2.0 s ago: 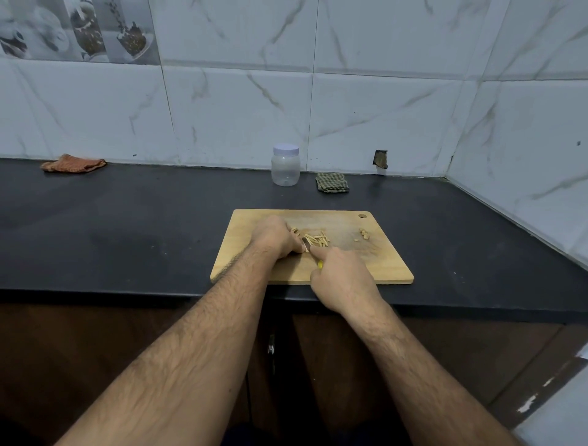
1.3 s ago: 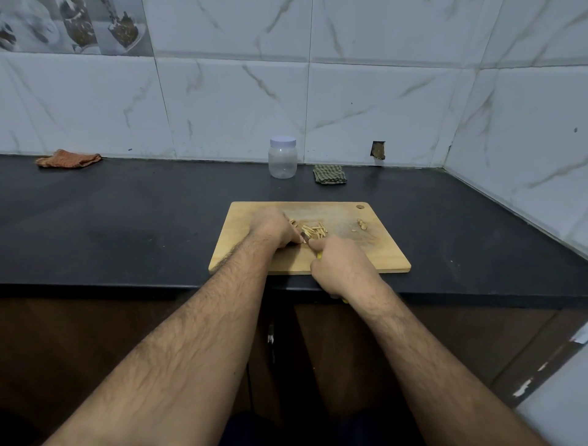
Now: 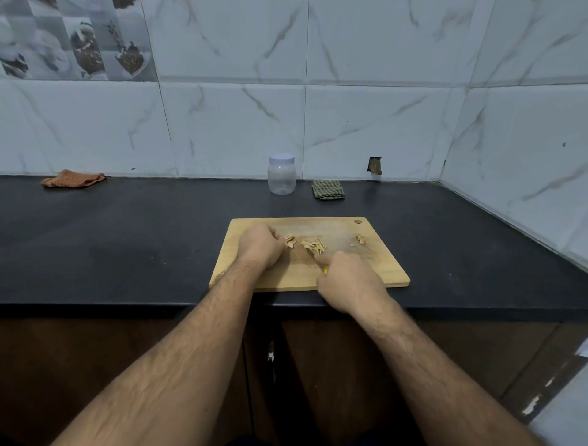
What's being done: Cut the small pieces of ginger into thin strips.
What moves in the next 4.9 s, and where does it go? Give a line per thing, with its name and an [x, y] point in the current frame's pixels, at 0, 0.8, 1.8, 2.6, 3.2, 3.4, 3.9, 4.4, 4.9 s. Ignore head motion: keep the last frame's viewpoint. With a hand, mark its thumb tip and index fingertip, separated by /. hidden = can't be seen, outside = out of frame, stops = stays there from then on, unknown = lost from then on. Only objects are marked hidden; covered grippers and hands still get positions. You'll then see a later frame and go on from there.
small knife with yellow handle: [322, 268] [322, 256] [325, 261] [317, 265] [314, 265] [314, 265] [313, 265] [308, 263] [318, 271]
small ginger slice: [290, 245] hidden [303, 252] [302, 254] stops
left hand: [279, 242]/[282, 248] [292, 237]/[291, 244] [304, 257]/[301, 255] [299, 257]/[300, 253] stops
right hand: [327, 274]/[312, 253] [323, 263]/[310, 247] [324, 266]/[312, 243] [318, 270]/[308, 248] [313, 269]/[305, 249] [313, 270]/[304, 248] [312, 269]/[303, 250] [312, 273]/[299, 252] [324, 281]/[309, 254]

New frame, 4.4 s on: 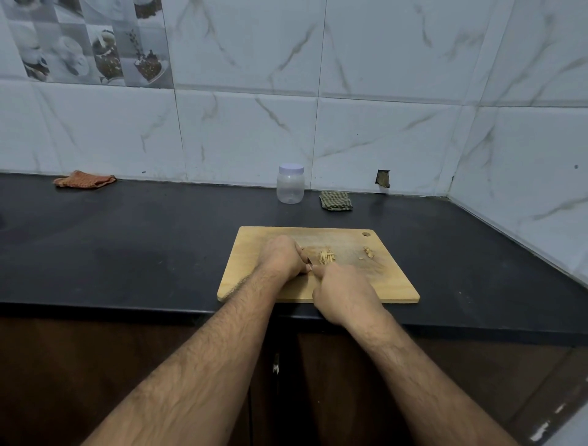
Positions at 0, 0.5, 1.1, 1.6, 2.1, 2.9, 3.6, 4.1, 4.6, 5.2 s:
small knife with yellow handle: [318, 275] [327, 283] [317, 275] [324, 280] [321, 280] [322, 283] [320, 280] [316, 275] [320, 282] [323, 284]
left hand: [310, 266]/[307, 260] [308, 267]/[307, 260] [307, 267]/[306, 262] [309, 267]/[308, 262] [307, 267]/[306, 265] [307, 266]/[307, 266] [306, 267]/[307, 264] [307, 267]/[307, 266] [307, 266]/[308, 266] [295, 266]/[296, 258]
right hand: [322, 286]/[309, 263] [334, 294]/[319, 266] [322, 285]/[309, 264] [331, 292]/[317, 264] [322, 285]/[309, 261] [331, 298]/[315, 268] [322, 282]/[309, 264] [321, 283]/[305, 263] [330, 295]/[314, 272] [322, 286]/[312, 260]

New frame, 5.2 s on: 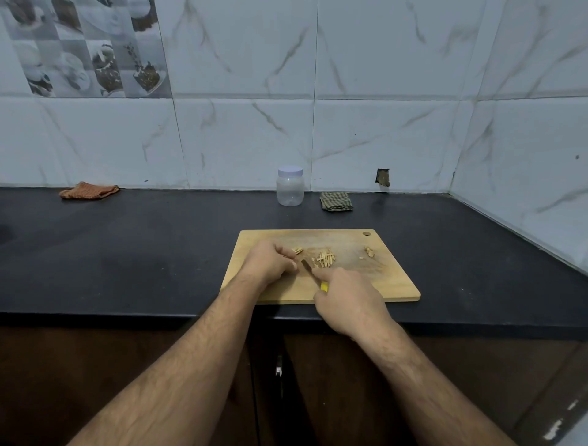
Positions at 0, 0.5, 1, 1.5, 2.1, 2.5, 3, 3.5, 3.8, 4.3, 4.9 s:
small knife with yellow handle: [322, 284] [334, 270] [325, 267] [330, 267] [329, 273] [322, 271] [323, 272] [320, 270] [322, 274] [329, 284] [324, 277]
small ginger slice: [298, 250] [298, 250] [299, 248] [307, 251] [311, 266] stops
left hand: [295, 267]/[296, 259] [284, 249]/[290, 242] [282, 245]/[288, 248] [306, 258]/[298, 257] [311, 272]/[309, 258] stops
right hand: [321, 287]/[310, 261] [334, 276]/[320, 259] [326, 273]/[310, 253] [329, 275]/[315, 258] [334, 280]/[318, 254] [329, 281]/[314, 259] [330, 282]/[316, 256] [330, 282]/[315, 263] [334, 289]/[316, 264] [346, 303]/[323, 273] [331, 284]/[313, 262]

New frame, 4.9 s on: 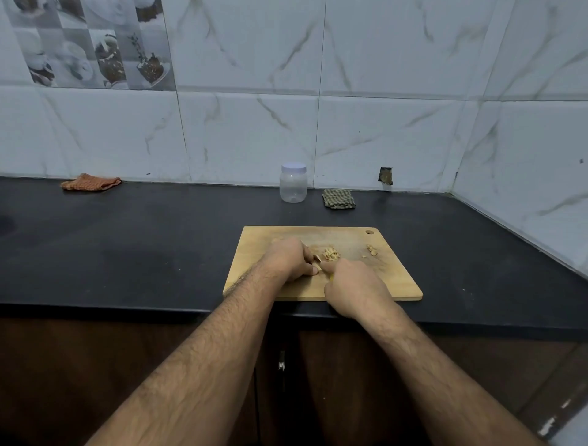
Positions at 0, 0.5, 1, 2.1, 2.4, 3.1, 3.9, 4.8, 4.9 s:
small knife with yellow handle: [328, 275] [332, 283] [335, 279] [329, 283] [332, 288] [325, 276] stops
right hand: [336, 282]/[317, 260] [348, 298]/[325, 267] [346, 293]/[329, 262] [345, 298]/[322, 267] [345, 302]/[324, 274] [330, 284]/[314, 260] [339, 293]/[322, 265] [332, 280]/[318, 261] [329, 281]/[317, 258]

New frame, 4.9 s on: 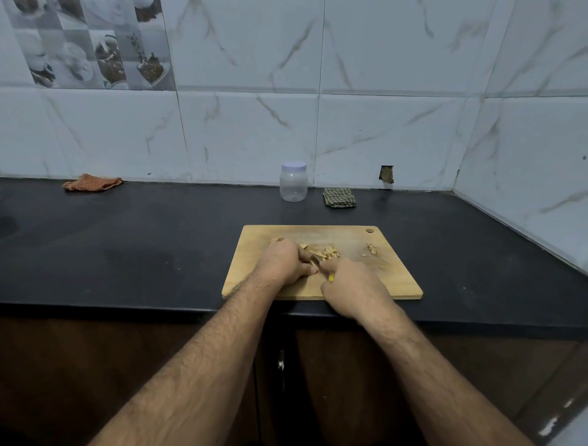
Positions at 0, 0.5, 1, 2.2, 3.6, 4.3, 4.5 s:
right hand: [328, 279]/[316, 257] [334, 281]/[321, 257] [334, 280]/[324, 254] [333, 291]/[314, 259] [336, 288]/[323, 256] [331, 290]/[319, 258] [330, 291]/[319, 258]

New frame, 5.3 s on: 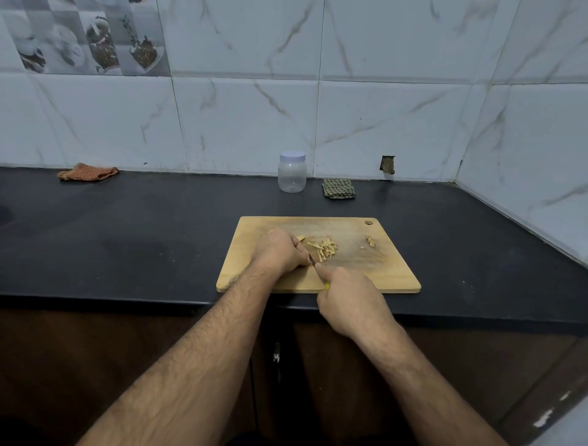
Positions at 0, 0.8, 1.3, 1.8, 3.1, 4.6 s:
small knife with yellow handle: [324, 280] [333, 278] [341, 265] [338, 268] [334, 258] [323, 264]
small ginger slice: [300, 238] [300, 238] [300, 238] [299, 238] [307, 245] [307, 255]
left hand: [307, 258]/[308, 261] [303, 258]/[304, 261] [273, 238]/[281, 237] [288, 238]/[293, 244] [304, 247]/[300, 250] [315, 263]/[306, 250]
right hand: [329, 288]/[315, 259] [336, 285]/[325, 261] [348, 269]/[330, 251] [341, 269]/[329, 251] [340, 267]/[331, 257] [324, 267]/[328, 270]

